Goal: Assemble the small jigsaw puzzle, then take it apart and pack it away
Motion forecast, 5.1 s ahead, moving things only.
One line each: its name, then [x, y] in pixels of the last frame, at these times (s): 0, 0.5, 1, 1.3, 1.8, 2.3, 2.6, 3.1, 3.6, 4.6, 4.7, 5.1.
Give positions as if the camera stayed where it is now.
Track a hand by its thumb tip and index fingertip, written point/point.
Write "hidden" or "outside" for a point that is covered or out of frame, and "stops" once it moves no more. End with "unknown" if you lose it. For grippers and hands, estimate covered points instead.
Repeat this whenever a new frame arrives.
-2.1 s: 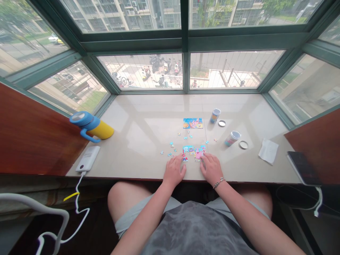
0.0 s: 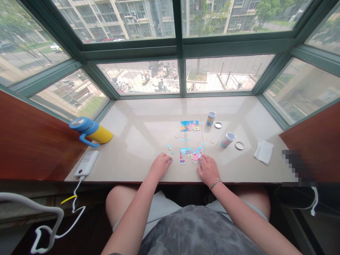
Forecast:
small red and blue puzzle piece: [172, 159] [174, 160] [184, 158] [185, 155] [184, 156] [182, 155] [183, 155] [187, 155] [186, 153] [184, 151] [183, 151] [180, 156]
left hand: [171, 161]/[172, 160] [174, 161]/[174, 162] [183, 160]/[186, 160] [183, 157]/[186, 156] [183, 157]/[186, 157] [182, 157]/[185, 157] [182, 157]/[184, 155] [183, 156]/[188, 157] [183, 155]/[187, 155] [183, 154]/[185, 153] [182, 154]/[184, 152] [178, 152]/[178, 154]

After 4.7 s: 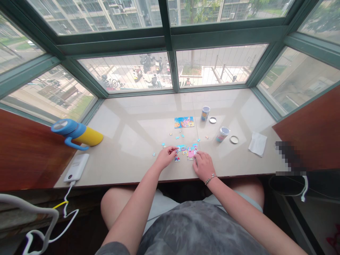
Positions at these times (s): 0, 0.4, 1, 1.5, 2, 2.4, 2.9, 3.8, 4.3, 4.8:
small red and blue puzzle piece: [177, 149] [174, 155] [179, 160] [180, 154] [178, 155] stops
left hand: [176, 152]/[178, 150] [172, 151]/[173, 152] [177, 161]/[179, 162] [173, 166]/[174, 160] [175, 168]/[177, 163] [175, 168]/[177, 163] [175, 168]/[176, 161] [173, 166]/[174, 162] [160, 160]/[160, 156] [163, 157]/[162, 159]
right hand: [196, 161]/[194, 158] [196, 162]/[194, 158] [182, 160]/[180, 159] [182, 157]/[181, 158] [180, 156]/[179, 157] [179, 156]/[179, 157] [188, 152]/[188, 152] [198, 166]/[196, 161] [200, 166]/[197, 164] [200, 167]/[197, 165]

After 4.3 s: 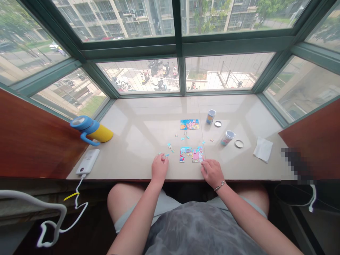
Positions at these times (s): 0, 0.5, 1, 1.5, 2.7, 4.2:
small light blue puzzle piece: [168, 155] [168, 155] [177, 153] [178, 154] [179, 158] [181, 150]
left hand: [166, 158]/[166, 155] [169, 157]/[167, 158] [178, 155]/[177, 154] [179, 156]/[177, 154] [178, 162]/[179, 160] [183, 164]/[184, 163]
right hand: [204, 167]/[201, 165] [205, 167]/[201, 165] [205, 167]/[201, 165] [205, 167]/[202, 165] [183, 157]/[182, 157] [183, 154]/[182, 155]

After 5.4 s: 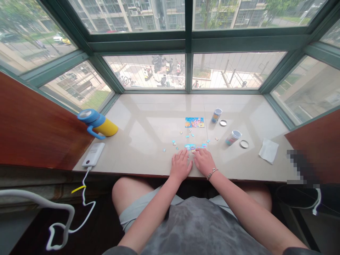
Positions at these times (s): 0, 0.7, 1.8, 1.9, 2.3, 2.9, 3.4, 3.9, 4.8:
small yellowish patterned puzzle piece: [174, 144] [174, 144] [174, 144] [174, 144] [174, 144] [172, 146] [174, 147] [188, 155] [195, 153]
left hand: [191, 162]/[190, 151] [193, 162]/[191, 151] [194, 162]/[191, 150] [194, 162]/[191, 150] [187, 157]/[186, 149] [172, 150]/[172, 148] [174, 150]/[174, 149] [189, 157]/[190, 157] [195, 157]/[197, 158]
right hand: [196, 157]/[193, 153] [201, 161]/[199, 154] [201, 162]/[199, 156] [201, 162]/[199, 156] [202, 162]/[200, 155] [203, 162]/[201, 157] stops

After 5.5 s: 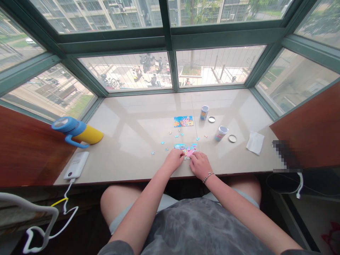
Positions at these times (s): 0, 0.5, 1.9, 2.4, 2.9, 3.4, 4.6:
left hand: [183, 156]/[185, 158] [185, 163]/[188, 161] [182, 167]/[186, 160] [182, 161]/[185, 156] [183, 159]/[183, 158] stops

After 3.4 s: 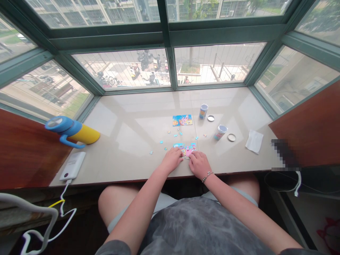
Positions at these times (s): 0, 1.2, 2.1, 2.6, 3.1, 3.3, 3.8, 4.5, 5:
small pink and yellow puzzle piece: [205, 135] [205, 135] [205, 135] [209, 137] [207, 136] [207, 137] [190, 139] [184, 151] [185, 151]
left hand: [183, 159]/[182, 157] [184, 159]/[183, 157] [193, 148]/[194, 147] [209, 138]/[208, 138] [208, 137]/[207, 135] [207, 138]/[207, 136] [191, 141]/[190, 139] [184, 153]/[185, 153] [184, 154]/[185, 154]

